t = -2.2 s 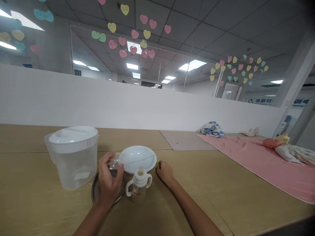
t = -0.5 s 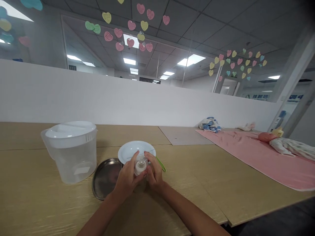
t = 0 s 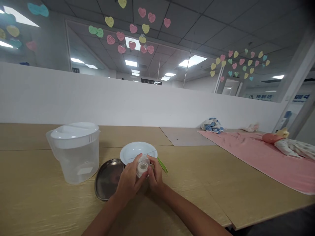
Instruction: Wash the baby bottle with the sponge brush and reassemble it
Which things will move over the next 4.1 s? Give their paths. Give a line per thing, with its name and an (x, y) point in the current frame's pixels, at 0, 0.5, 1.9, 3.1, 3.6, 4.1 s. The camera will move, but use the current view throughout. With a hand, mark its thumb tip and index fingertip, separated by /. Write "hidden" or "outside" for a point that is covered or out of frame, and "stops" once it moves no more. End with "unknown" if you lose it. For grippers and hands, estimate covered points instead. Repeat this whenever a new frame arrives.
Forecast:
clear plastic bottle cap: (143, 165) (144, 164) (146, 165) (150, 154) (143, 153) (135, 152)
left hand: (144, 171)/(141, 155) (146, 177)/(140, 155) (146, 179)/(141, 156) (149, 179)/(145, 160) (148, 178)/(144, 159) (144, 179)/(142, 157)
right hand: (150, 167)/(148, 158) (145, 173)/(147, 157) (148, 173)/(150, 156) (151, 157)/(154, 149) (153, 156)/(147, 158) (142, 174)/(143, 165)

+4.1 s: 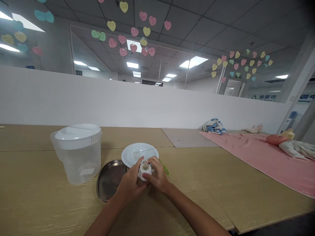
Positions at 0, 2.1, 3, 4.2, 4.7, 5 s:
bottle nipple with white collar: (146, 168) (147, 170) (148, 167) (158, 142) (154, 144) (151, 149)

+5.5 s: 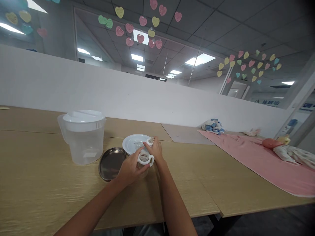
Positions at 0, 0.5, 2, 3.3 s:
bottle nipple with white collar: (150, 142) (150, 141) (150, 142) (146, 150)
left hand: (148, 163)/(144, 148) (148, 163)/(143, 148) (147, 163)/(143, 149) (139, 158)/(132, 141)
right hand: (145, 143)/(151, 139) (147, 143)/(151, 138) (154, 144)/(148, 138) (151, 146)/(148, 148)

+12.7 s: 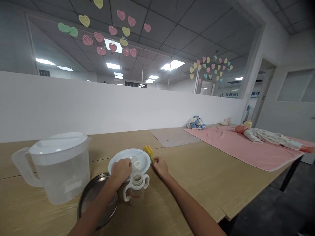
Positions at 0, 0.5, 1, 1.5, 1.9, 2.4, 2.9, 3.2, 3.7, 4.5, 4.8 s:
clear plastic bottle cap: (128, 165) (128, 165) (128, 165) (128, 165) (128, 165) (128, 165) (128, 165) (128, 165) hidden hidden (117, 167)
yellow sponge brush with green handle: (152, 158) (155, 154) (151, 155) (144, 157) (142, 160) (145, 155) (145, 154) (146, 152) (146, 153) (141, 163) (141, 159)
left hand: (129, 163)/(129, 167) (128, 167)/(131, 163) (122, 165)/(124, 161) (119, 166)/(121, 165) (117, 166)/(119, 164) (111, 173)/(113, 169) (107, 175)/(106, 174) (108, 177)/(105, 182) (131, 163)/(125, 163) (128, 170)/(129, 159) (109, 164)/(115, 168)

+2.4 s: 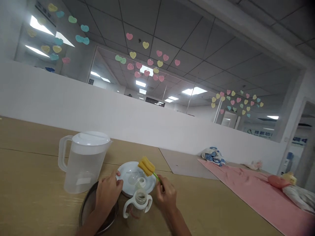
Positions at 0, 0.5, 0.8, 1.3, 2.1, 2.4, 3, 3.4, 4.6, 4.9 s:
clear plastic bottle cap: (132, 178) (132, 178) (132, 178) hidden hidden (125, 176) (113, 173) hidden (94, 193) hidden
yellow sponge brush with green handle: (153, 172) (152, 172) (154, 170) (153, 171) (147, 180) (148, 176) (153, 172) (153, 171) (154, 170) (154, 168)
left hand: (118, 180)/(119, 176) (114, 180)/(112, 180) (114, 183)/(109, 187) (137, 177)/(131, 174) (134, 183)/(137, 171) (120, 170)/(123, 175) (115, 173)/(115, 166) (113, 178)/(112, 169) unknown

